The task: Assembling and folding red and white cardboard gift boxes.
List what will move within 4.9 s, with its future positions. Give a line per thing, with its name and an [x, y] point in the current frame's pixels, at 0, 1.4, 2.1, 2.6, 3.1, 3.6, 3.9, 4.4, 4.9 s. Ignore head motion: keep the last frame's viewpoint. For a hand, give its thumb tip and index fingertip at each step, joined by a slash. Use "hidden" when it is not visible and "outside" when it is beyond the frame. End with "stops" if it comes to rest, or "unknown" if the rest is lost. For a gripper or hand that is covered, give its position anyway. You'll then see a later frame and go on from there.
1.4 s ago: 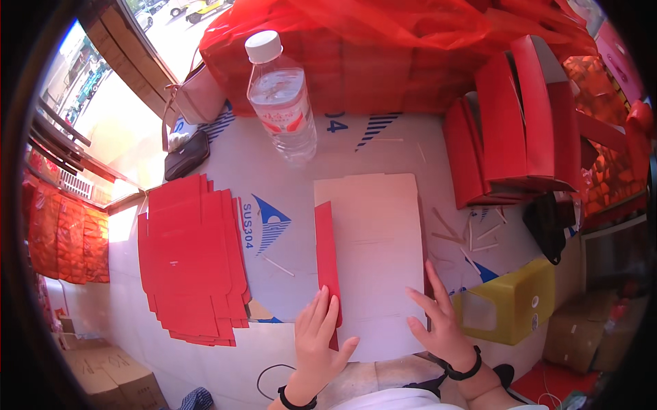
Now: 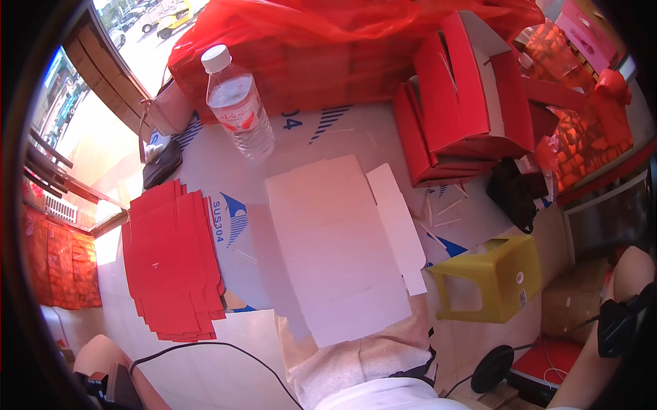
red and white cardboard box: [337, 251] [337, 251] [337, 251] [337, 251] [337, 251] [337, 251] [337, 251] [327, 252] [335, 264]
dark-framed eyeglasses: hidden hidden hidden [369, 342] [357, 360] [171, 159] [185, 146] stops

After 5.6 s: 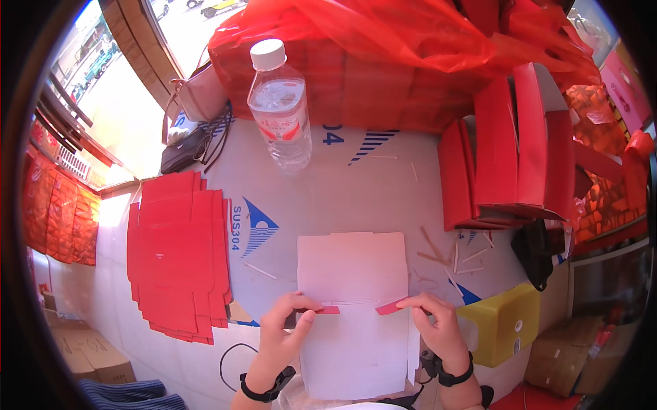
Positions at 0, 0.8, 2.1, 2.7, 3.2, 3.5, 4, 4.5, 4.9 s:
red and white cardboard box: [355, 316] [358, 317] [359, 329] [362, 335] [363, 339] [363, 339] [361, 340] [364, 330] [362, 348]
left hand: [311, 316]/[315, 305] [317, 312]/[303, 272] [294, 305]/[309, 291] [315, 323]/[322, 297] [316, 306]/[322, 299] [334, 301]/[338, 297] [334, 298]/[337, 292] [286, 336]/[284, 317] [292, 348]/[304, 335]
right hand: [415, 308]/[402, 306] [406, 303]/[426, 266] [442, 299]/[415, 292] [415, 311]/[412, 284] [408, 294]/[407, 290] [392, 293]/[394, 291] [391, 293]/[391, 291] [438, 322]/[439, 297] [422, 343]/[415, 325]

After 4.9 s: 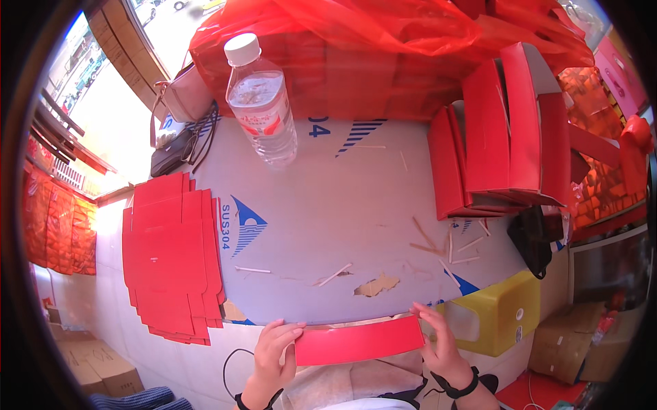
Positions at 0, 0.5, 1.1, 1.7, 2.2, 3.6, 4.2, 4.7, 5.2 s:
red and white cardboard box: [359, 342] [332, 286] [344, 268] [351, 274] [347, 279] [347, 279] [349, 281] [349, 274] [348, 268]
left hand: [290, 344]/[300, 331] [236, 268]/[219, 232] [289, 318]/[291, 289] [321, 303]/[301, 293] [311, 315]/[303, 308] [324, 353]/[298, 315] [287, 335]/[299, 311] [304, 316]/[297, 306] [310, 313]/[287, 304]
right hand: [421, 335]/[412, 317] [434, 255]/[439, 211] [414, 297]/[409, 280] [394, 293]/[406, 285] [392, 308]/[397, 301] [387, 338]/[390, 289] [404, 338]/[393, 288] [401, 312]/[387, 289] [403, 299]/[402, 282]

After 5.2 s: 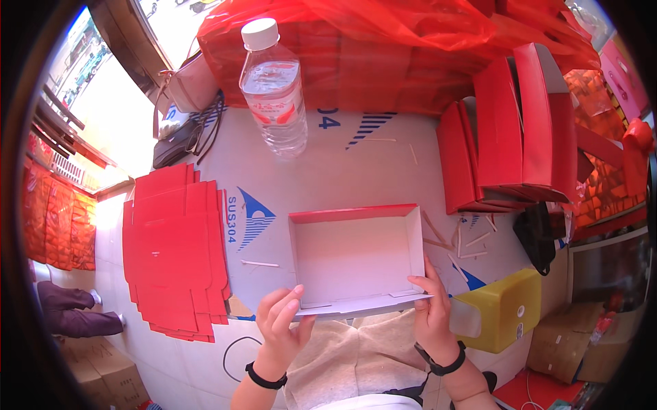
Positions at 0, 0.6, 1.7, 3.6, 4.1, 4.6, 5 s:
red and white cardboard box: [357, 262] [357, 260] [359, 259] [360, 270] [361, 282] [362, 282] [387, 310]
left hand: [317, 309]/[295, 299] [304, 300]/[307, 285] [314, 306]/[305, 289] [346, 320]/[350, 312] [345, 327]/[347, 326] [351, 337]/[361, 318] [352, 367]/[366, 351]
right hand: [412, 293]/[411, 277] [414, 287]/[414, 289] [409, 284]/[400, 266] [369, 318]/[367, 305] [368, 327]/[368, 322] [393, 342]/[393, 334] [452, 332]/[449, 320]

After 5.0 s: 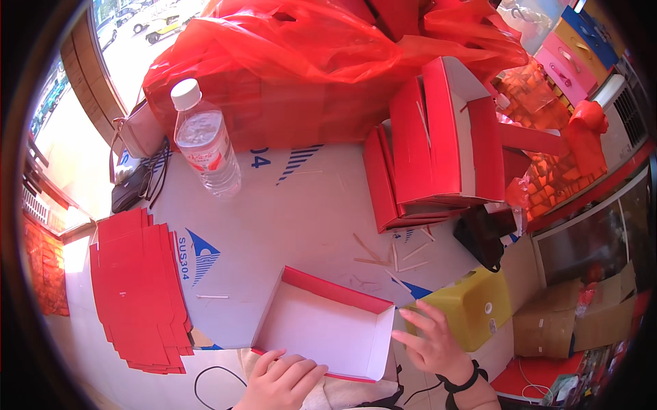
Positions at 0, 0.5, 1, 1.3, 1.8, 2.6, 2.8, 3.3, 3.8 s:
red and white cardboard box: [326, 325] [319, 262] [334, 195] stops
stack of flat red and white box blanks: [139, 291] [139, 291] [139, 291] [138, 291] [135, 288] [169, 284] [180, 286] [217, 310] [206, 316]
left hand: [312, 382]/[321, 366] [239, 345]/[228, 320] [193, 338]/[170, 316] [190, 347]/[171, 321] [150, 371]/[121, 350] [194, 356]/[184, 340] [194, 366]/[190, 355] [162, 365]/[138, 348] [135, 349]/[125, 333]
right hand: [407, 339]/[397, 328] [366, 307]/[364, 301] [373, 245]/[365, 234] [377, 243]/[373, 231] [381, 298]/[375, 285] [332, 328]/[322, 320] [322, 346]/[313, 328] [304, 339]/[296, 327] [298, 358]/[304, 312]

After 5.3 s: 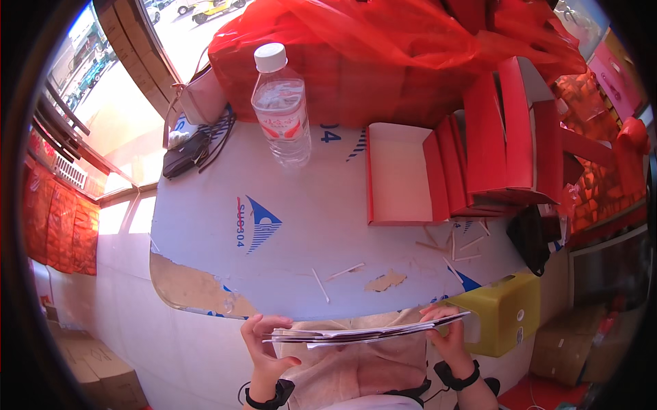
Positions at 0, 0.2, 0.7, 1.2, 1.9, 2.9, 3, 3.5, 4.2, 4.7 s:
stack of flat red and white box blanks: [364, 334] [365, 335] [368, 331] [372, 352] [375, 347] [373, 344] [371, 350] [367, 358] [359, 372] [359, 372]
flat red and white cardboard sheet: hidden hidden hidden hidden hidden hidden hidden [374, 357] [154, 202] [265, 281]
left hand: [302, 363]/[260, 315] [315, 367]/[261, 317] [325, 366]/[236, 316] [326, 358]/[233, 343] [336, 349]/[249, 328] [271, 359]/[281, 329] [269, 361]/[285, 342] [281, 359]/[283, 360] [109, 309]/[107, 288] [169, 330]/[190, 339]
right hand: [423, 328]/[435, 315] [423, 325]/[435, 312] [439, 333]/[444, 311] [435, 331]/[452, 306] [436, 327]/[452, 308] [454, 331]/[450, 316] [469, 341]/[457, 323] [504, 340]/[480, 323] [422, 324]/[412, 303] [425, 337]/[415, 313]

